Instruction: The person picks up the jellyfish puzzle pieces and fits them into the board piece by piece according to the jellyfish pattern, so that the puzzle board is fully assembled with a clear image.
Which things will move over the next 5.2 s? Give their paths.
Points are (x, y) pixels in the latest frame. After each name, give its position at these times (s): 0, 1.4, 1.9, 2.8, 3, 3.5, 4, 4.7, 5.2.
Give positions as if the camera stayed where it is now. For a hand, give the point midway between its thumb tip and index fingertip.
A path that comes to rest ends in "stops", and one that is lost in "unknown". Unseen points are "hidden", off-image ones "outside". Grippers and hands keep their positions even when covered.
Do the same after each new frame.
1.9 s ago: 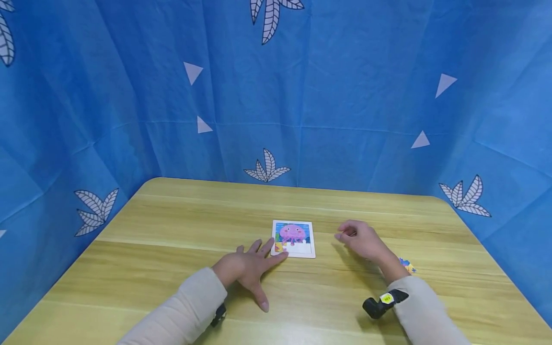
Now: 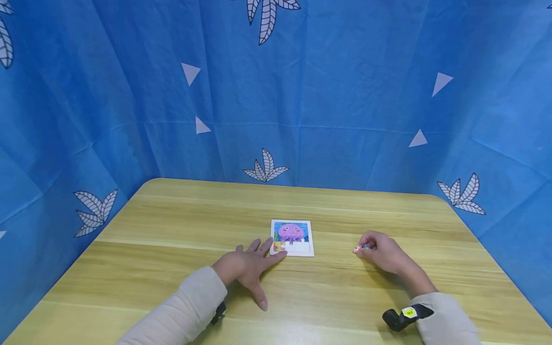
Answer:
pink and orange puzzle piece: (361, 249) (303, 246) (294, 245) stops
right hand: (358, 248) (308, 242) (299, 242) stops

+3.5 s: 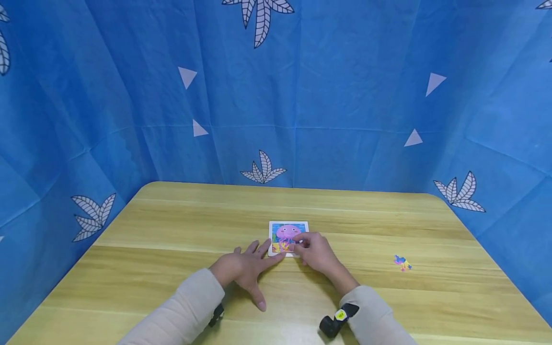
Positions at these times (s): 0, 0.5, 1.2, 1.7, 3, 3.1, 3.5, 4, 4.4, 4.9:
right hand: (293, 243) (294, 243) (296, 245) (297, 243) (350, 239) (355, 239) (374, 242) (396, 247) (401, 255) (400, 256)

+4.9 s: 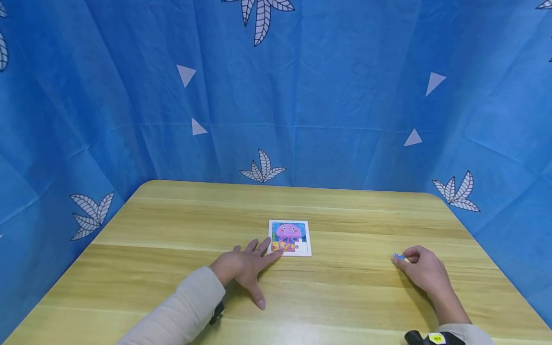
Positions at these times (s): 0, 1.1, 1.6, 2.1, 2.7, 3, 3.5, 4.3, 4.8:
blue and yellow puzzle piece: (400, 258) (388, 254) (362, 251) (333, 248) (312, 249) (307, 247) (302, 246) stops
right hand: (399, 255) (391, 249) (365, 246) (336, 243) (314, 243) (310, 241) (304, 240) stops

